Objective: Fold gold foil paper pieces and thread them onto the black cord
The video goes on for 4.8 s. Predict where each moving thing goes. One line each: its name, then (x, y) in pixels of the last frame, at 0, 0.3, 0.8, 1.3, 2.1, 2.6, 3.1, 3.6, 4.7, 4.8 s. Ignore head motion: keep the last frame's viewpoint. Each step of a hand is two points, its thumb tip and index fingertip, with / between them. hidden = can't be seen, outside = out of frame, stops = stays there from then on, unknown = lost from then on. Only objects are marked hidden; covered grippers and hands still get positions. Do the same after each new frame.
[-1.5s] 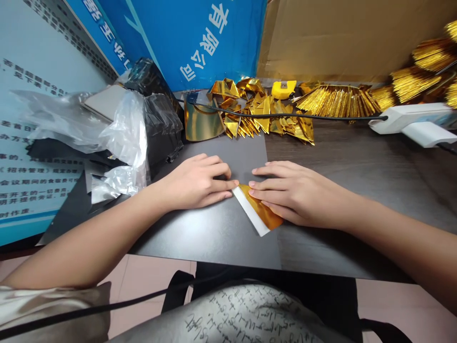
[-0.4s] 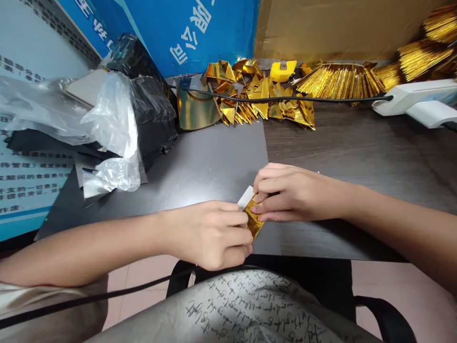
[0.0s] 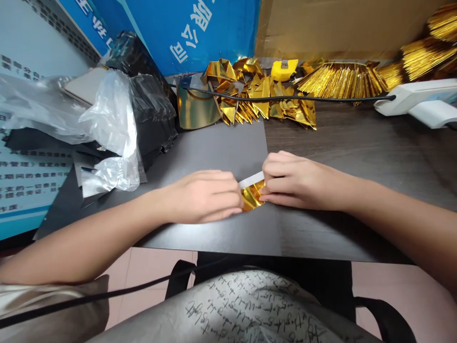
gold foil paper with white edge: (252, 192) (250, 192) (245, 191) stops
left hand: (240, 211)/(238, 212) (243, 194)/(236, 195) (241, 202)/(231, 198) (239, 197)/(227, 198) (237, 193)/(227, 197) (236, 194)/(226, 198) (237, 195)/(226, 198) (236, 195)/(224, 198) (232, 220)/(235, 203) (234, 223)/(233, 203)
right hand: (261, 199)/(266, 198) (260, 197)/(257, 204) (248, 202)/(259, 205) (249, 198)/(260, 208) (249, 197)/(261, 207) (249, 196)/(260, 206) (249, 196)/(261, 205) (249, 196)/(251, 203) (249, 198)/(254, 206) (253, 201)/(251, 206)

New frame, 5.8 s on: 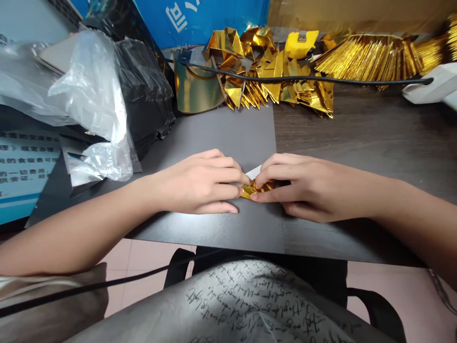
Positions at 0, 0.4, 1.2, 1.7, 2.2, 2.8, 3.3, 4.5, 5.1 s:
gold foil paper with white edge: (255, 186) (257, 182) (245, 216) (257, 195) (256, 192) (254, 190) (253, 190) (259, 181) (265, 179)
left hand: (239, 211)/(240, 197) (238, 221)/(246, 205) (267, 252)/(242, 249) (260, 223)/(253, 219) (254, 217)/(249, 217) (252, 216)/(247, 216) (252, 215)/(244, 212) (244, 178)/(245, 177) (267, 187)/(257, 180)
right hand: (279, 198)/(253, 204) (270, 198)/(269, 201) (262, 238)/(268, 238) (263, 218)/(260, 215) (262, 216)/(259, 213) (265, 213)/(262, 218) (264, 214)/(261, 217) (281, 198)/(278, 200) (287, 186)/(286, 186)

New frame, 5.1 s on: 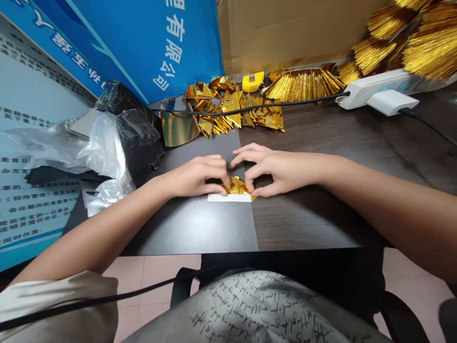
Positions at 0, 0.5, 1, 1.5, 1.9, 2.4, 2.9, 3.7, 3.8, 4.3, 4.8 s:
gold foil paper with white edge: (234, 190) (239, 201) (239, 201) (239, 201) (231, 198) (238, 215) (233, 215) (228, 207) stops
left hand: (231, 196)/(229, 191) (241, 213)/(251, 189) (242, 213)/(253, 188) (243, 210)/(254, 188) (238, 203)/(239, 187) (242, 224)/(245, 205) (237, 219)/(242, 202) (231, 223)/(241, 194) (232, 223)/(241, 194) (233, 227)/(241, 194) (231, 223)/(240, 192)
right hand: (254, 193)/(254, 193) (253, 181)/(257, 179) (254, 186)/(255, 176) (256, 188)/(246, 172) (243, 244)/(235, 216) (241, 251)/(254, 259) (233, 234)/(249, 244) (235, 227)/(238, 231) (236, 227)/(239, 231) (239, 229)/(239, 233) (239, 225)/(243, 230)

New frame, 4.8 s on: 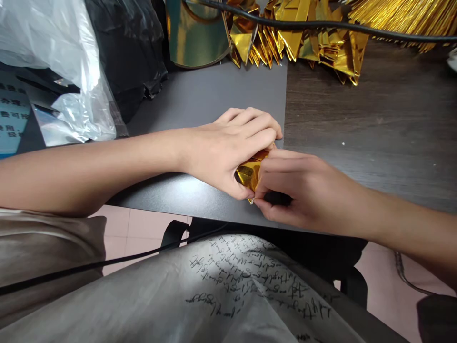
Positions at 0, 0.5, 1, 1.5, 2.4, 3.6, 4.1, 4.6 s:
right hand: (262, 196)/(268, 203) (260, 194)/(268, 202) (260, 197)/(265, 202) (261, 196)/(266, 201) (260, 190)/(271, 196) (269, 209)/(264, 212) unknown

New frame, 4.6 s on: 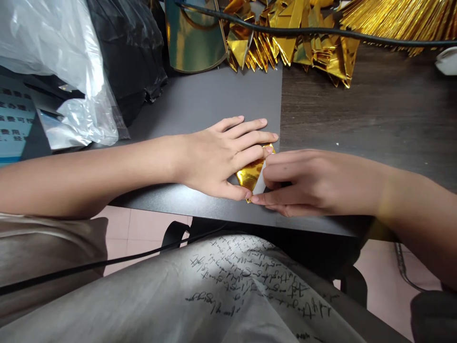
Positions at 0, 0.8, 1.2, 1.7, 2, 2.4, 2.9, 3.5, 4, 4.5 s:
gold foil paper with white edge: (254, 172) (253, 175) (253, 174) (263, 170) (266, 169) (263, 168) (256, 180) (246, 192) (240, 187) (238, 187)
left hand: (248, 196)/(270, 160) (256, 190)/(273, 155) (266, 193)/(273, 144) (257, 199)/(253, 193) (252, 199)/(248, 194) (247, 203)/(249, 197) (243, 227)/(235, 209) (222, 209)/(221, 209) (216, 200)/(214, 201) (216, 200)/(211, 201)
right hand: (270, 209)/(265, 208) (268, 209)/(260, 204) (267, 209)/(257, 202) (286, 201)/(286, 199) (294, 153)/(283, 153) (292, 155)/(276, 163) (288, 183)/(277, 178) (275, 206)/(273, 201) (268, 195)/(268, 195) (266, 193)/(263, 194)

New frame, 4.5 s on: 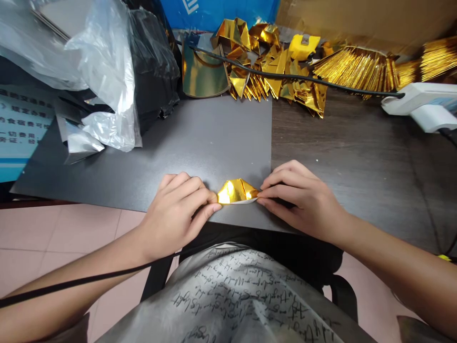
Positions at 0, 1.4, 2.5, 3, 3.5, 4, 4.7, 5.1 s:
left hand: (218, 203)/(213, 205) (217, 198)/(210, 203) (215, 196)/(208, 205) (213, 195)/(206, 203) (211, 194)/(201, 201) (210, 193)/(195, 196) (212, 194)/(209, 196) (212, 194)/(206, 198)
right hand: (260, 198)/(258, 199) (259, 189)/(260, 192) (253, 190)/(257, 191) (254, 189)/(260, 191) (256, 187)/(264, 190) (262, 190)/(267, 188) (256, 193)/(257, 195) (258, 194)/(259, 198)

